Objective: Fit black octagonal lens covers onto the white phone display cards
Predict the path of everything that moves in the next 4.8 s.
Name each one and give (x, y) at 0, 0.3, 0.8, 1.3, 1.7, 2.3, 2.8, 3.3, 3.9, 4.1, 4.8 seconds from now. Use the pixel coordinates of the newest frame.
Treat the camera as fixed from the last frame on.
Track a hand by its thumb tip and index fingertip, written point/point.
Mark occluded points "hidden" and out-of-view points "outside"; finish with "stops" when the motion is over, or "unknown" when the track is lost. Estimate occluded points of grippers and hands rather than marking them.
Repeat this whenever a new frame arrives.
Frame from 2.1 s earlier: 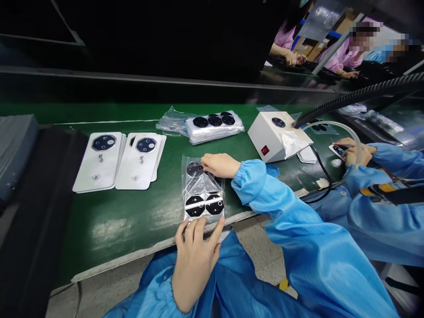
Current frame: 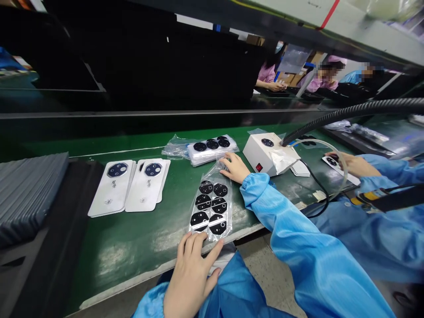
white phone display card: (146, 185) (146, 185) (146, 185) (148, 185) (148, 185) (141, 169) (167, 192) (201, 241) (221, 271) (218, 267) (214, 266)
white wiping cloth: (282, 159) (282, 159) (282, 159) (282, 159) (282, 159) (229, 166) (230, 166) (242, 136) (272, 138) stops
blue octagonal protective film: (152, 170) (152, 170) (152, 170) (152, 170) (153, 170) (140, 153) (156, 166) (194, 208) (221, 232) (217, 231) (217, 235)
left hand: (209, 261)/(223, 240) (208, 261)/(223, 240) (207, 265)/(224, 241) (164, 192)/(155, 184) (158, 185)/(146, 179) (154, 174)/(117, 159) (161, 183)/(161, 169) (193, 230)/(201, 205) (219, 247)/(232, 239) (218, 243)/(221, 231) (224, 249)/(224, 234)
right hand: (220, 170)/(219, 161) (223, 167)/(221, 159) (223, 166)/(222, 158) (220, 172)/(221, 166) (213, 183)/(212, 177) (233, 167)/(235, 163) (233, 164)/(236, 160) (248, 140)/(251, 138) (269, 152)/(268, 154) (233, 214)/(230, 212) (224, 217)/(222, 224)

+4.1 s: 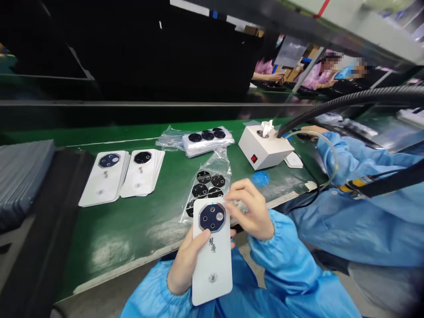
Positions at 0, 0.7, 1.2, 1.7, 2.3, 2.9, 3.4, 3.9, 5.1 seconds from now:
white phone display card: (212, 250) (209, 246) (210, 252) (211, 256) (211, 250) (197, 245) (231, 245) (321, 223) (360, 214)
blue octagonal protective film: (212, 217) (211, 223) (212, 232) (211, 233) (209, 231) (249, 199) (255, 178) (261, 178) (258, 178)
left hand: (213, 227)/(216, 218) (218, 232)/(219, 220) (198, 230)/(219, 232) (198, 230)/(219, 240) (200, 226)/(214, 227) (181, 219)/(212, 217) (219, 212)/(245, 217) (296, 187)/(291, 179) (274, 184)/(278, 183)
right hand: (227, 199)/(224, 198) (218, 203)/(217, 210) (220, 210)/(219, 214) (219, 212)/(217, 217) (218, 224)/(215, 231) (250, 190)/(253, 191) (253, 175)/(255, 173) unknown

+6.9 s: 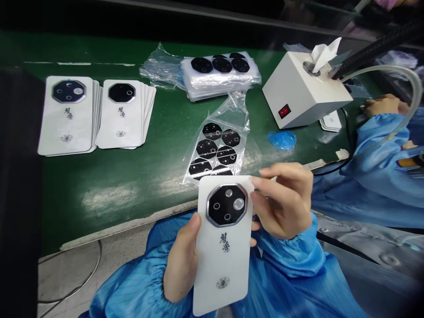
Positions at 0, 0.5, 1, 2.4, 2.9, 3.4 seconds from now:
white phone display card: (224, 244) (215, 268) (208, 272) (225, 273) (224, 271) (222, 270)
left hand: (199, 210)/(241, 210) (200, 220)/(229, 192) (193, 213)/(219, 186) (190, 240)/(223, 178) (186, 244)/(220, 180) (186, 239)/(211, 175)
right hand: (256, 191)/(250, 185) (245, 261)/(237, 218) (247, 278)/(233, 226) unknown

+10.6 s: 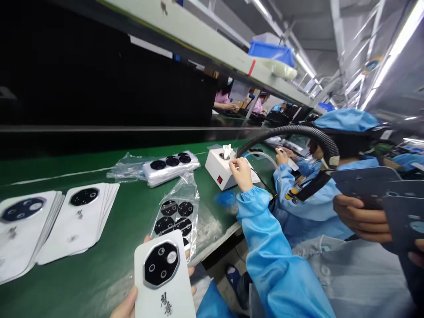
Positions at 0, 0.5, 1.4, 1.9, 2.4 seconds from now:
white phone display card: hidden hidden (159, 314) (161, 312) (162, 305)
white wiping cloth: (227, 152) (227, 149) (206, 263) (203, 262) (200, 259)
right hand: (227, 162)/(229, 162) (227, 151)/(231, 149) (201, 232)/(207, 230) (195, 241)/(200, 234) (194, 241)/(203, 240)

